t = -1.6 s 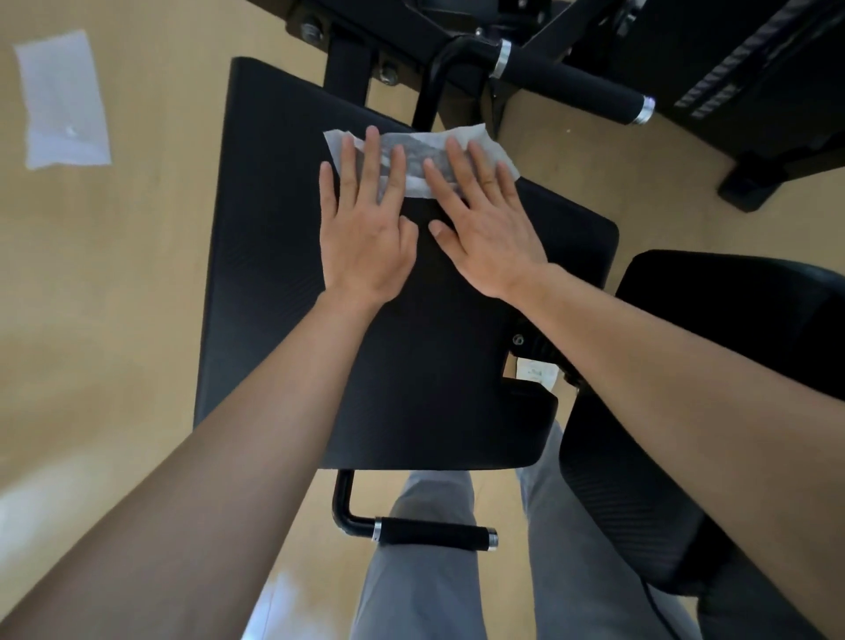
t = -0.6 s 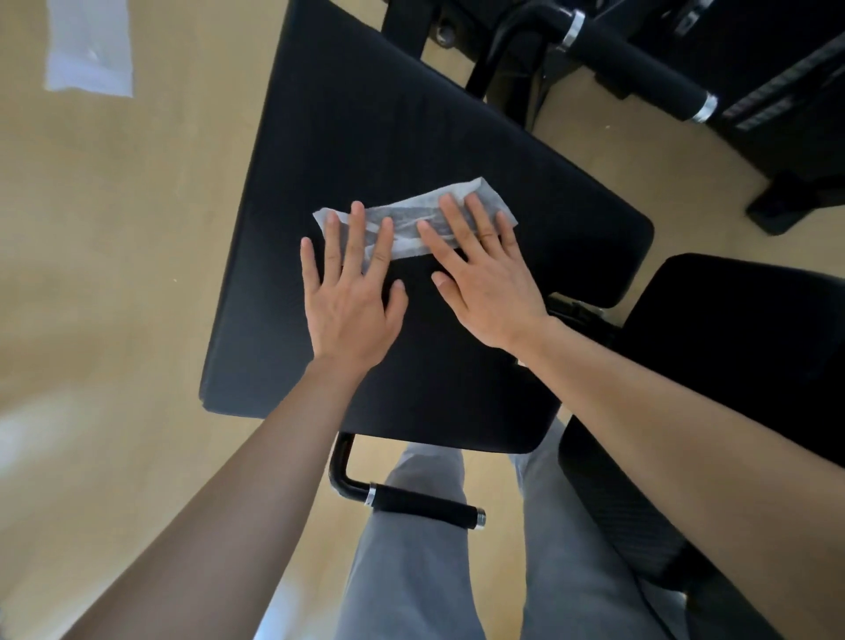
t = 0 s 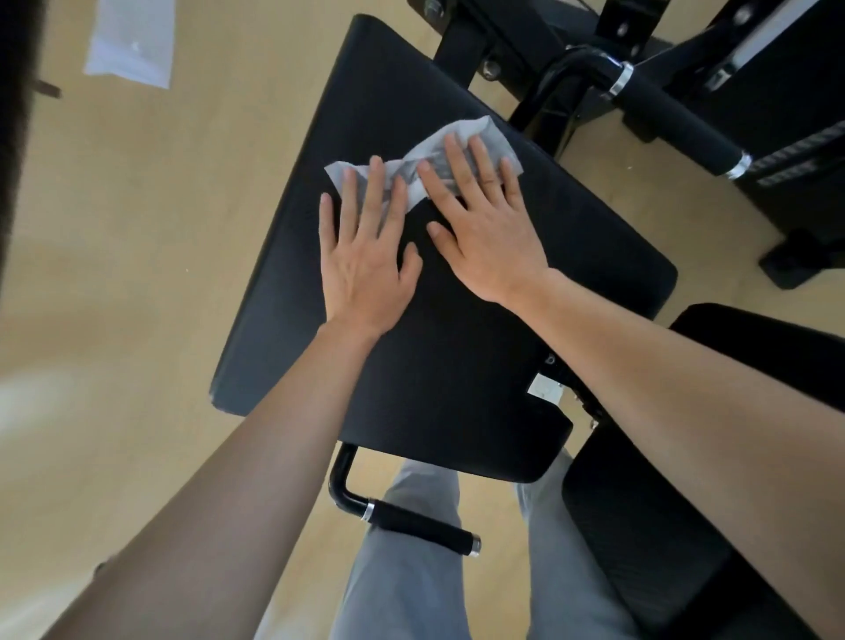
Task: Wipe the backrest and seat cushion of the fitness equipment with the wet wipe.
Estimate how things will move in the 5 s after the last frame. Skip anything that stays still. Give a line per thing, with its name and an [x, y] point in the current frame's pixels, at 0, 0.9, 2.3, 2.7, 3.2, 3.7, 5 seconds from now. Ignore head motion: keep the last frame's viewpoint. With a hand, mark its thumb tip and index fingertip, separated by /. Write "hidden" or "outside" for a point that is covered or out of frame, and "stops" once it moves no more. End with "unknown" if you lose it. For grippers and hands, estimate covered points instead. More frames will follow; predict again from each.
white wet wipe: [422, 164] [435, 201] [376, 329] [330, 282] [397, 374] [444, 362] [514, 415]
left hand: [405, 240]/[391, 175] [435, 248]/[410, 196] [371, 378]/[354, 328] [332, 330]/[310, 279] [391, 427]/[381, 374] [436, 402]/[437, 352] [502, 457]/[522, 415]
right hand: [435, 223]/[433, 161] [448, 245]/[449, 183] [417, 374]/[409, 327] [370, 312]/[359, 272] [434, 414]/[427, 369] [471, 402]/[477, 358] [496, 457]/[537, 435]

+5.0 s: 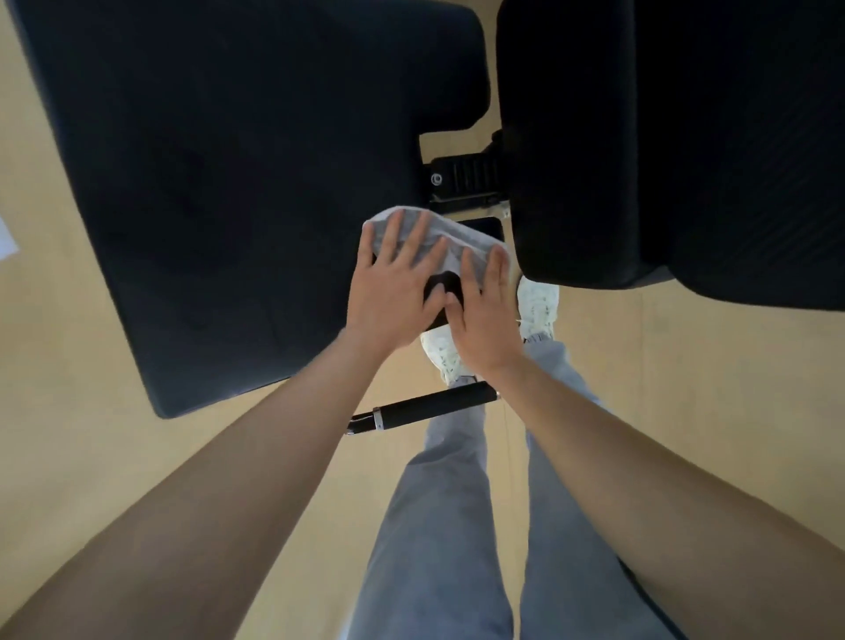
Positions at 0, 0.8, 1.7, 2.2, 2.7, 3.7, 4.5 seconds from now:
white wet wipe: [436, 241] [384, 312] [331, 332] [205, 279] [246, 345] [303, 188] [390, 10]
left hand: [446, 280]/[442, 237] [379, 368]/[371, 316] [338, 397]/[314, 350] [227, 337]/[185, 296] [278, 411]/[227, 374] [329, 236]/[287, 194] outside
right hand: [451, 292]/[473, 249] [409, 345]/[408, 299] [376, 359]/[356, 316] [247, 304]/[222, 262] [295, 372]/[260, 339] [346, 214]/[334, 163] outside

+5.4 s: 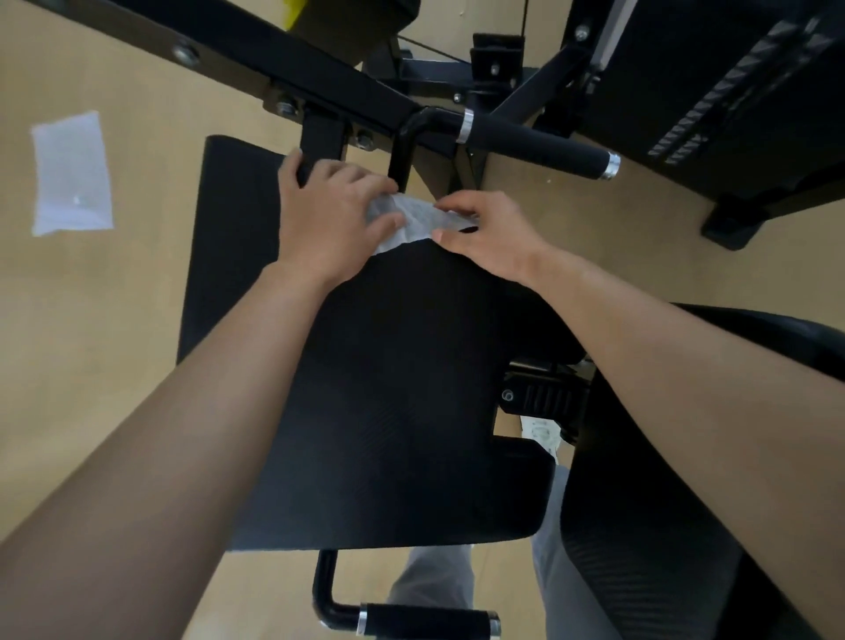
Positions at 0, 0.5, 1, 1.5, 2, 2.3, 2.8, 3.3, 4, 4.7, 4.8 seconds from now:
white wet wipe: [407, 219] [300, 185] [317, 173] [237, 155] [199, 284] [186, 350] [170, 458] [179, 550] [315, 545] [341, 534] [338, 532]
left hand: [399, 206]/[389, 186] [273, 204]/[265, 160] [348, 168]/[332, 173] [254, 164]/[216, 134] [246, 325]/[173, 304] [254, 379]/[167, 366] [246, 458]/[163, 469] [194, 534]/[197, 534] [253, 553]/[316, 542] [258, 542]/[311, 547] [252, 537]/[308, 537]
right hand: [436, 230]/[433, 207] [354, 226]/[340, 166] [384, 227]/[381, 172] [372, 252]/[374, 182] [353, 336]/[351, 248] [344, 458]/[320, 373] [349, 457]/[323, 371] [365, 471]/[353, 403] [399, 509]/[393, 451] [355, 540]/[352, 543] [357, 540]/[355, 540]

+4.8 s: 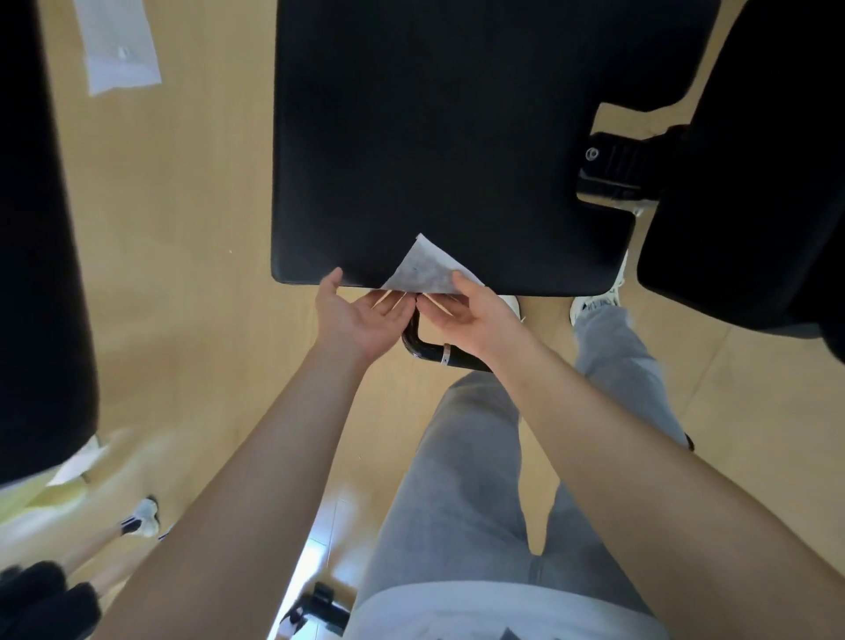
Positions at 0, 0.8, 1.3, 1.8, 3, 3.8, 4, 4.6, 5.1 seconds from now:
white wet wipe: [426, 271] [547, 279] [547, 283] [578, 281] [572, 204] [578, 120] [580, 116] [639, 3] [677, 19]
left hand: [354, 264]/[398, 282] [482, 264]/[522, 294] [464, 248]/[479, 257] [482, 269]/[482, 203] [488, 269]/[466, 163] [487, 268]/[464, 162] [486, 267]/[463, 162] [530, 170]/[472, 42] [535, 171]/[472, 47]
right hand: [445, 274]/[441, 280] [567, 270]/[560, 280] [554, 274]/[549, 284] [552, 271]/[611, 276] [584, 213]/[582, 190] [540, 144]/[595, 76] [529, 144]/[585, 76] [577, 62]/outside [615, 24]/[696, 5]

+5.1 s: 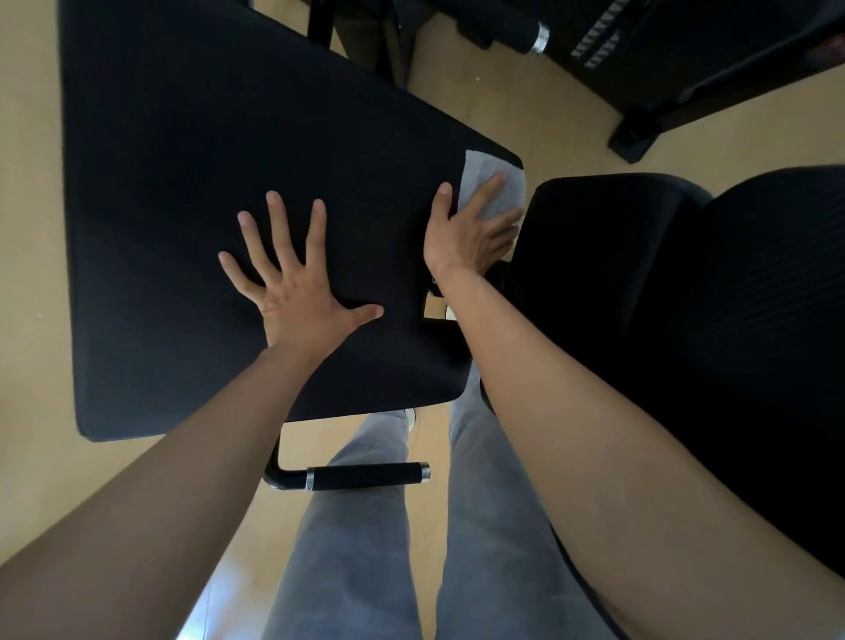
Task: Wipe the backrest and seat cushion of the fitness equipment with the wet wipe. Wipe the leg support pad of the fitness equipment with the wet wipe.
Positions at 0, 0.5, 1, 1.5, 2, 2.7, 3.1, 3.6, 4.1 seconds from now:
white wet wipe: [491, 189] [462, 233] [422, 313] [385, 509] outside outside outside outside outside
left hand: [384, 310]/[310, 203] [384, 309]/[308, 204] [347, 331]/[337, 268] [353, 532]/[378, 491] outside outside outside outside outside
right hand: [444, 187]/[505, 178] [424, 252]/[441, 232] [418, 354]/[408, 344] [418, 488]/[383, 490] outside outside outside outside outside

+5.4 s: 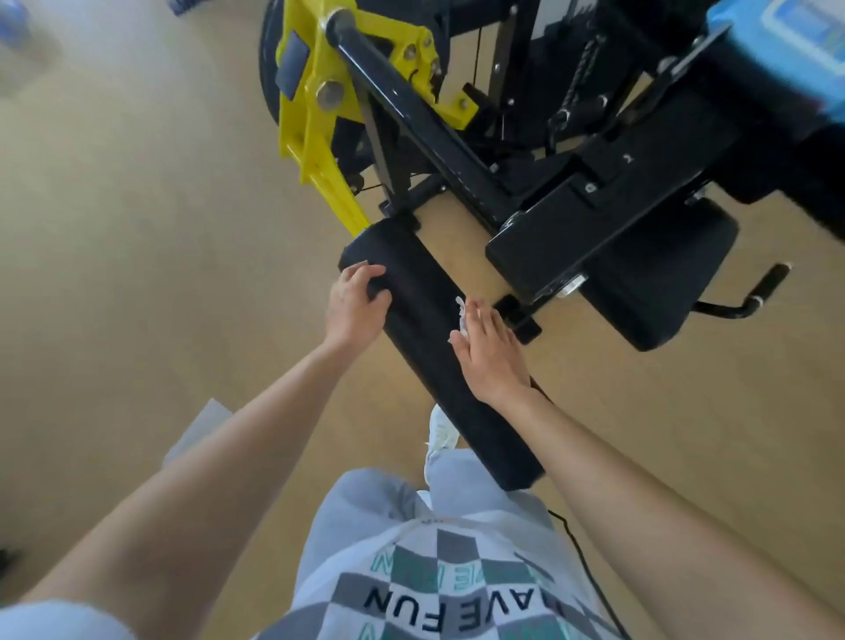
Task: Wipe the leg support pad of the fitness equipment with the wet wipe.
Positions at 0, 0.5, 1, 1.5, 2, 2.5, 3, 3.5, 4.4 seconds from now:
white wet wipe: [465, 318] [504, 359] [436, 314] [480, 349] [515, 394] [414, 274] [418, 273] [512, 405] [468, 347]
left hand: [381, 291]/[381, 269] [418, 289]/[424, 263] [391, 277]/[407, 255] [393, 276]/[408, 256] [395, 277]/[400, 236] [358, 239]/[377, 227] [358, 236]/[375, 226] [403, 282]/[422, 244] [395, 295]/[412, 276]
right hand: [457, 330]/[473, 301] [483, 357]/[510, 344] [413, 327]/[445, 290] [464, 361]/[499, 350] [488, 403]/[517, 396] [384, 290]/[412, 273] [385, 299]/[415, 267] [482, 395]/[532, 416] [430, 356]/[471, 345]

